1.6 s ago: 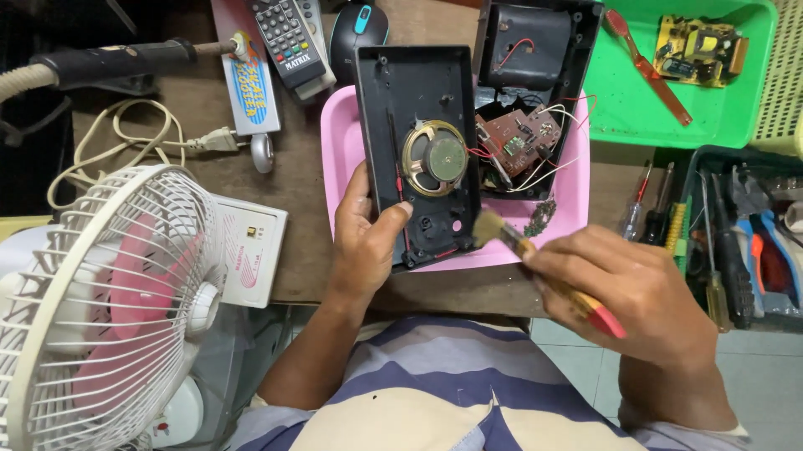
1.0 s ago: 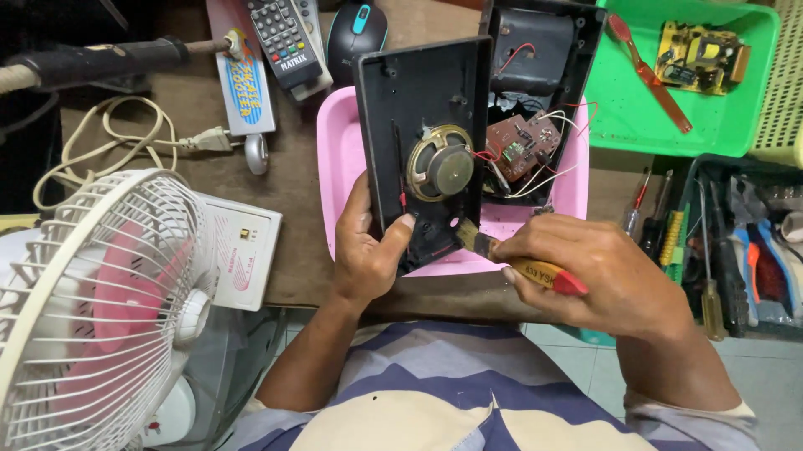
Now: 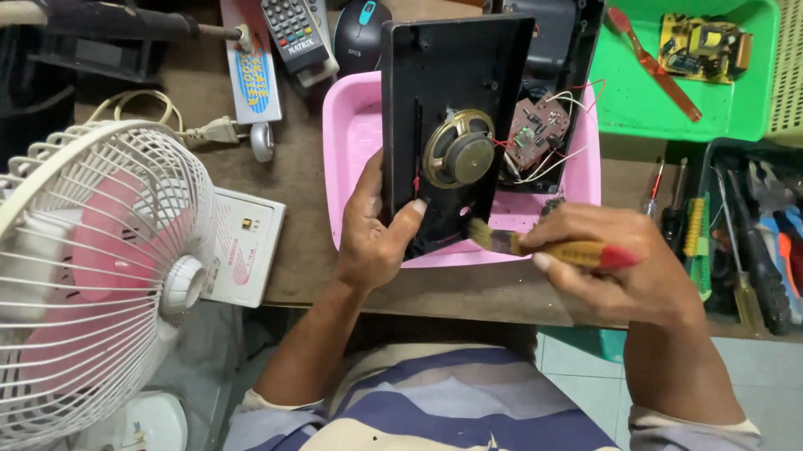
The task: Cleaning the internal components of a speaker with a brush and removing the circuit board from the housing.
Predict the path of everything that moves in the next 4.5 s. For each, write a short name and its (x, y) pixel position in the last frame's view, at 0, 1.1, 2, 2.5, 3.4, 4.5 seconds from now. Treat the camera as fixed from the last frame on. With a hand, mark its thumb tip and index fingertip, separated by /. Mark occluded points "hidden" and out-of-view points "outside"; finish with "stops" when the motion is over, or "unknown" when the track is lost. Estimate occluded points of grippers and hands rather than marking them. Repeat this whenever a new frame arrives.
black speaker cover with round driver: (452, 135) (418, 136) (426, 138) (420, 143) stops
wooden paintbrush with red tip: (552, 248) (537, 285) (494, 277) (691, 218) (607, 218) (590, 249)
left hand: (419, 200)/(414, 141) (407, 199)/(394, 144) (410, 198)/(397, 143) (403, 195)/(396, 141) (397, 188)/(392, 139) (400, 188)/(395, 140)
right hand: (539, 262)/(524, 250) (523, 288)/(513, 271) (482, 277)/(472, 271) (680, 214)/(693, 201) (621, 233)/(610, 212) (531, 159)/(526, 128)

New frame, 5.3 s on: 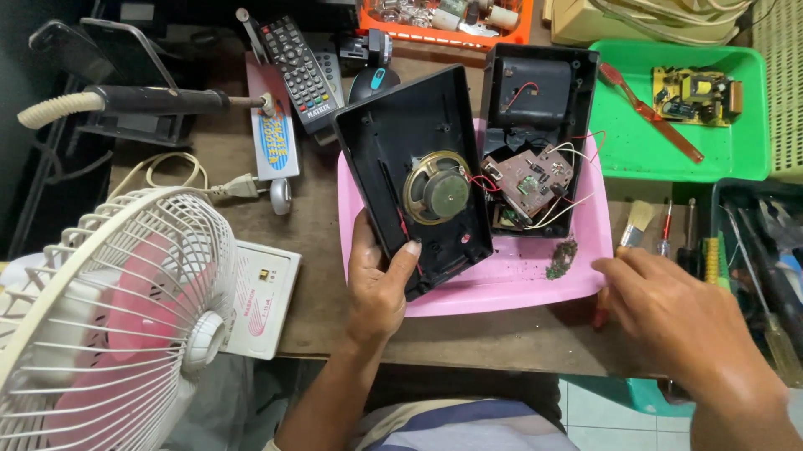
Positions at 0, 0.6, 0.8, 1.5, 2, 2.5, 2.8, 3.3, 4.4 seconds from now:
black speaker cover with round driver: (417, 179) (422, 190) (421, 191) (424, 194) (426, 196) (429, 197) stops
wooden paintbrush with red tip: (624, 251) (621, 262) (637, 263) (578, 163) (508, 169) (492, 139) (496, 117) (480, 124) (471, 151)
right hand: (606, 302)/(607, 274) (639, 301)/(615, 269) (667, 295)/(630, 267) (545, 182)/(549, 154) (501, 182)/(499, 167) (493, 152)/(476, 136) (482, 119)/(470, 114) (486, 130)/(470, 121) (447, 182)/(435, 168)

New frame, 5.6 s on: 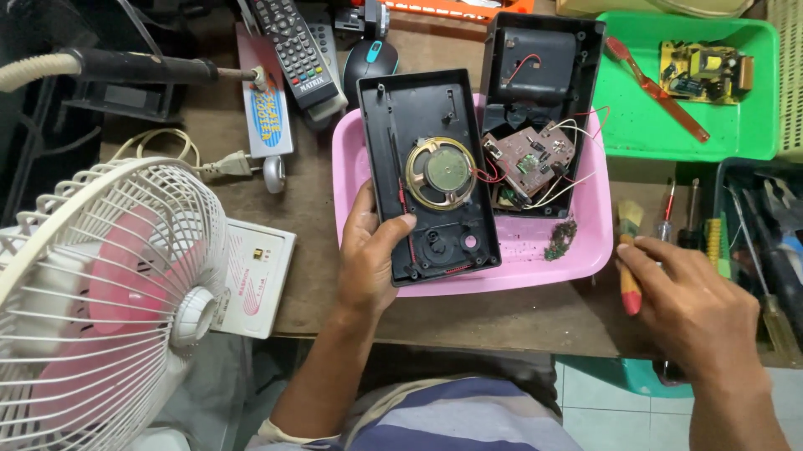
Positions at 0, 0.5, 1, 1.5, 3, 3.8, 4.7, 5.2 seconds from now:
black speaker cover with round driver: (428, 175) (431, 174) (418, 166) (417, 166) (424, 171) (425, 173) (427, 164) (465, 127)
wooden paintbrush with red tip: (629, 257) (696, 207) (523, 135) (491, 135) (512, 97) (672, 238) (613, 266) (613, 266)
left hand: (409, 215)/(404, 173) (413, 219)/(407, 173) (411, 217)/(394, 171) (412, 219)/(394, 170) (414, 220)/(399, 169) (409, 217)/(400, 174) (409, 212)/(402, 166) (429, 170)/(434, 122)
right hand: (620, 267)/(622, 250) (669, 208)/(688, 185) (493, 155)/(508, 146) (473, 145)/(484, 127) (479, 116)/(476, 89) (664, 247)/(663, 221) (557, 216)/(531, 195) (521, 198)/(510, 162)

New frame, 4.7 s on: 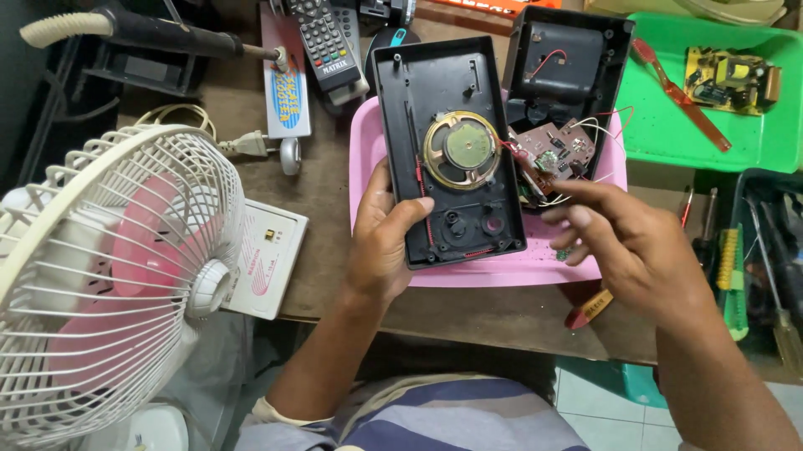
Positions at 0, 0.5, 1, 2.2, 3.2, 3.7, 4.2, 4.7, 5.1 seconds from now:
black speaker cover with round driver: (448, 150) (489, 115) (473, 143) stops
left hand: (427, 198)/(422, 152) (452, 155)/(459, 109) (435, 148)/(443, 119) (433, 167)/(441, 128) (439, 187)/(446, 122) (438, 173)/(443, 122) (440, 155)/(445, 121) stops
right hand: (577, 211)/(551, 189) (541, 191)/(530, 156) (529, 210)/(531, 173) (527, 211)/(529, 174) (530, 208)/(527, 171) (530, 206)/(528, 170) (508, 212)/(509, 191) (460, 199)/(438, 183) (459, 202)/(441, 199)

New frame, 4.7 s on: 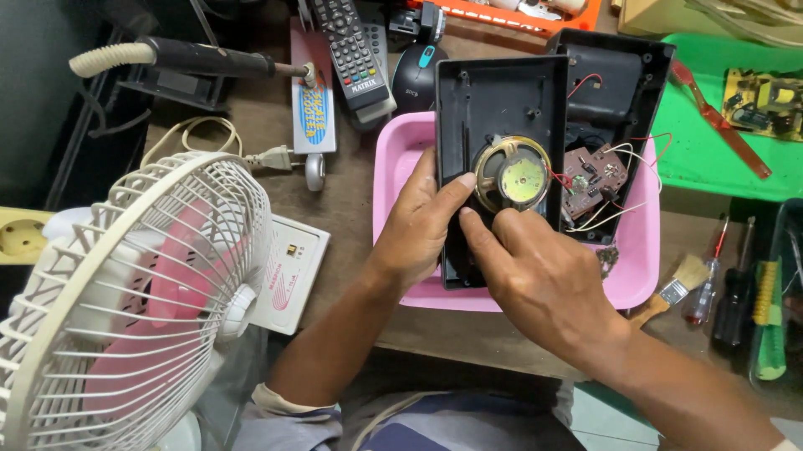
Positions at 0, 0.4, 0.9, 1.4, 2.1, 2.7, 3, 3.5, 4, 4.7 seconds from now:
black speaker cover with round driver: (502, 169) (504, 173) (498, 169) (504, 171) (506, 173) (517, 179) (510, 175) (504, 174) stops
left hand: (471, 174)/(478, 144) (472, 177)/(480, 147) (467, 173)/(474, 143) (469, 175)/(479, 146) (474, 179)/(483, 150) (483, 185)/(492, 158) (477, 181)/(486, 150) (471, 179)/(482, 151) (474, 184)/(484, 153) (472, 183)/(477, 151)
right hand: (490, 225)/(468, 209) (489, 229)/(470, 225) (476, 265)/(470, 267) (496, 254)/(484, 241) (484, 263)/(482, 267) (492, 273)/(488, 280) (482, 267)/(484, 275) (471, 249)/(474, 248) (483, 225)/(469, 216) (472, 225)/(472, 207)

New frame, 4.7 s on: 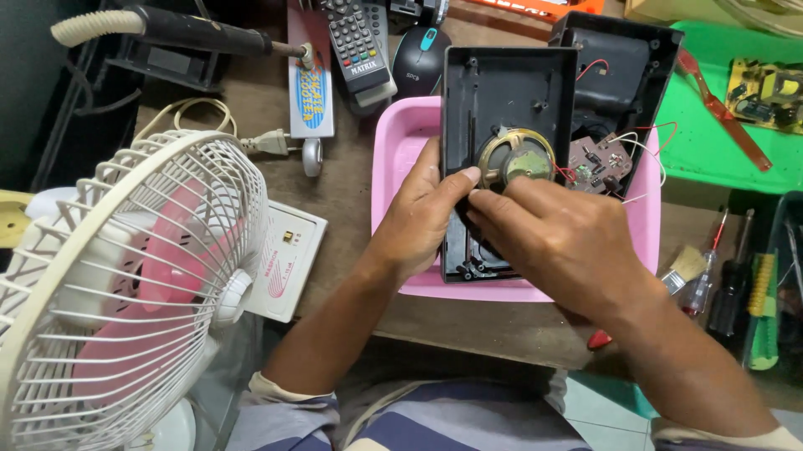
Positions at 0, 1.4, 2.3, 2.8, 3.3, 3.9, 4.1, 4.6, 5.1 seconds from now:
black speaker cover with round driver: (507, 162) (523, 170) (525, 169) (527, 168) (527, 181) (522, 171) stops
left hand: (475, 170)/(481, 138) (488, 212)/(499, 139) (484, 216)/(499, 140) (486, 204)/(503, 148) (489, 198)/(504, 148) (486, 185)/(498, 136) (484, 180)/(496, 135) stops
right hand: (475, 213)/(476, 195) (546, 206)/(547, 148) (544, 207)/(549, 149) (545, 204)/(552, 150) (547, 212)/(553, 152) (540, 204)/(543, 143) (538, 205)/(544, 146) stops

